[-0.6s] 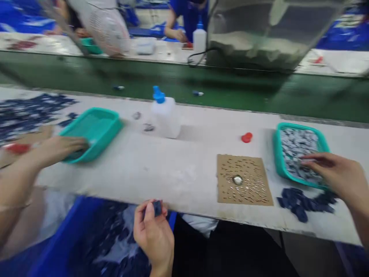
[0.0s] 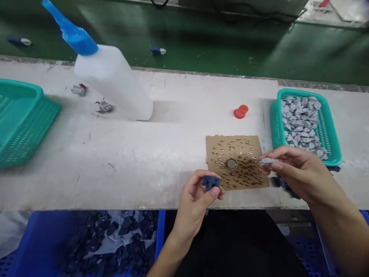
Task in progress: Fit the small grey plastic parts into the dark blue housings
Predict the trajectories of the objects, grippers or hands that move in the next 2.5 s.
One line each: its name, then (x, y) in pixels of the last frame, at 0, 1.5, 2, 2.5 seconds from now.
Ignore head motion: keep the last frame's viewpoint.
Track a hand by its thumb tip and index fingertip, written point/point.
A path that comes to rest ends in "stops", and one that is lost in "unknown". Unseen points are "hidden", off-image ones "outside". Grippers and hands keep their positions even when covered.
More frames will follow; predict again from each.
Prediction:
dark blue plastic housing: (211, 182) (219, 174) (221, 180) (217, 185)
small grey plastic part: (268, 162) hidden hidden (224, 167)
left hand: (221, 187)/(216, 180) (197, 174)/(195, 173) (183, 180)/(196, 180) (207, 199)/(204, 178)

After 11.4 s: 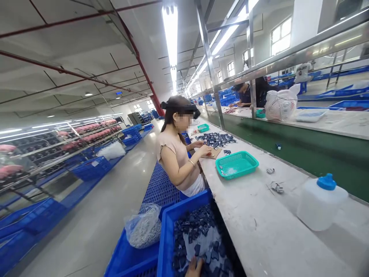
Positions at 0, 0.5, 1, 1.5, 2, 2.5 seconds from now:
dark blue plastic housing: hidden (226, 235) outside outside outside outside

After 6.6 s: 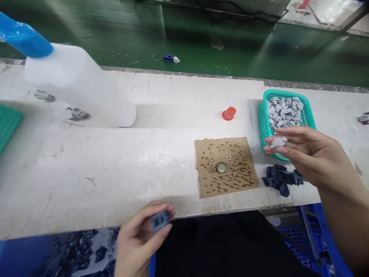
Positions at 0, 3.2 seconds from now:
dark blue plastic housing: (160, 221) (194, 201)
small grey plastic part: (278, 142) (213, 192)
left hand: (171, 224)/(163, 214) (194, 197)/(193, 202)
right hand: (276, 150)/(275, 136) (215, 196)/(213, 198)

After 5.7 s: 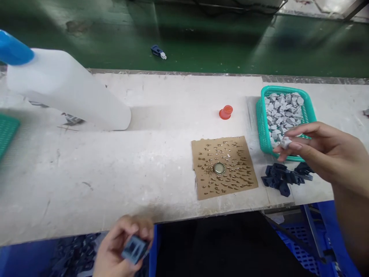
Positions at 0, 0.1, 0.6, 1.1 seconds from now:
dark blue plastic housing: (134, 249) (160, 229) (207, 192) (197, 190)
small grey plastic part: (285, 143) (282, 148) (255, 164) (241, 164)
left hand: (154, 244)/(144, 227) (171, 235)/(159, 217) (222, 208)/(210, 189) (211, 205)/(199, 187)
right hand: (288, 146)/(285, 136) (284, 152)/(285, 146) (253, 168)/(253, 156) (242, 164)/(240, 162)

